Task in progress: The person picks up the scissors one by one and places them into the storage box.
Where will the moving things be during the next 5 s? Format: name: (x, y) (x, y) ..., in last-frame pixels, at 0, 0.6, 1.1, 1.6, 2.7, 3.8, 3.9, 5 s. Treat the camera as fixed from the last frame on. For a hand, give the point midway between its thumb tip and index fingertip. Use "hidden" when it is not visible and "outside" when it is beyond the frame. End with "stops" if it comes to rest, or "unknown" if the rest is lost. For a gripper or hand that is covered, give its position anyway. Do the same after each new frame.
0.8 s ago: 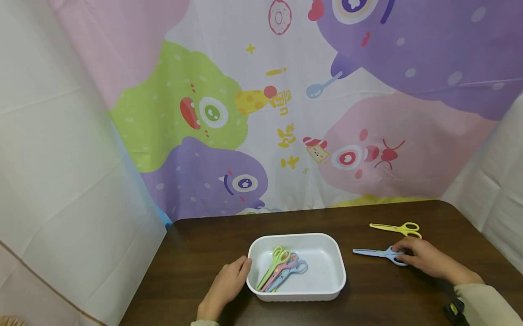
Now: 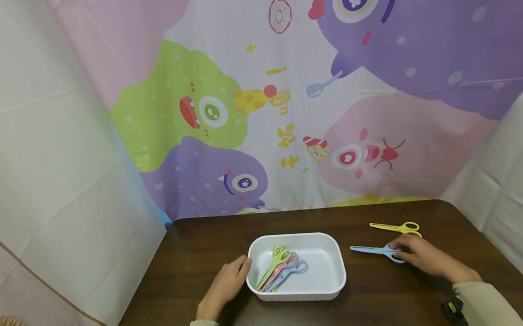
light blue scissors: (382, 251) (378, 247) (374, 241) (368, 236) (352, 232) (334, 230) (332, 230) (316, 233)
right hand: (381, 248) (378, 244) (375, 239) (369, 234) (354, 229) (338, 227) (336, 227) (322, 229)

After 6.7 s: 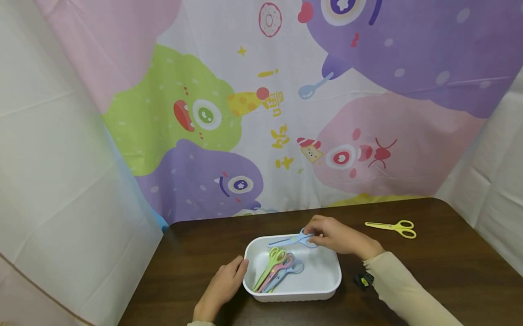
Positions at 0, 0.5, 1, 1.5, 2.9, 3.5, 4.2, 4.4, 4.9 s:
light blue scissors: (296, 239) (292, 244) (287, 249) (283, 249) (275, 255) (273, 256) stops
right hand: (301, 234) (298, 238) (295, 240) (290, 241) (281, 247) (279, 247) (278, 250) (278, 248) (279, 244)

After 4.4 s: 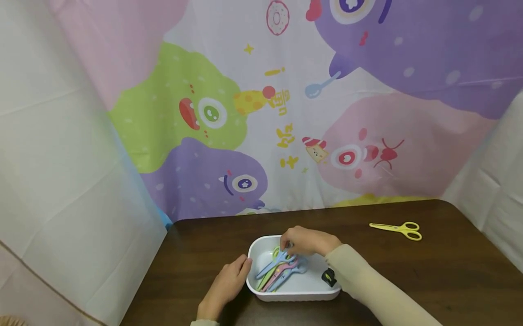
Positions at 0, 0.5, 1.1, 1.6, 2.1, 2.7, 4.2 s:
right hand: (282, 248) (283, 244) (291, 237) (299, 239) (307, 245) (320, 247) (355, 227)

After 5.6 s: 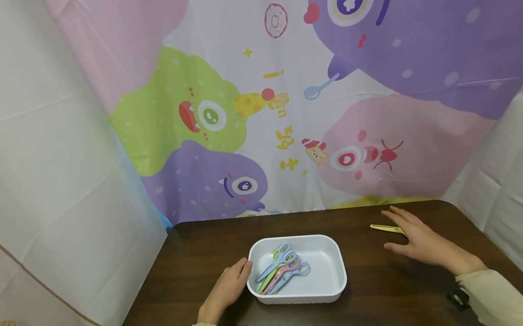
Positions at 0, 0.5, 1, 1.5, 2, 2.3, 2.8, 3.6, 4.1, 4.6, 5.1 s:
right hand: (375, 226) (381, 226) (383, 226) (387, 228) (390, 230) (391, 232) (392, 233) (394, 234) (395, 232) stops

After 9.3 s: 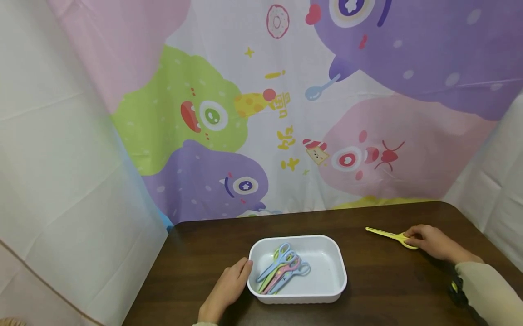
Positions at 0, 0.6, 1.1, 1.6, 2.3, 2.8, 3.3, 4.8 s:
yellow scissors: (395, 236) (393, 238) (388, 239) (386, 239) (384, 239) (383, 241) (383, 243) (378, 242)

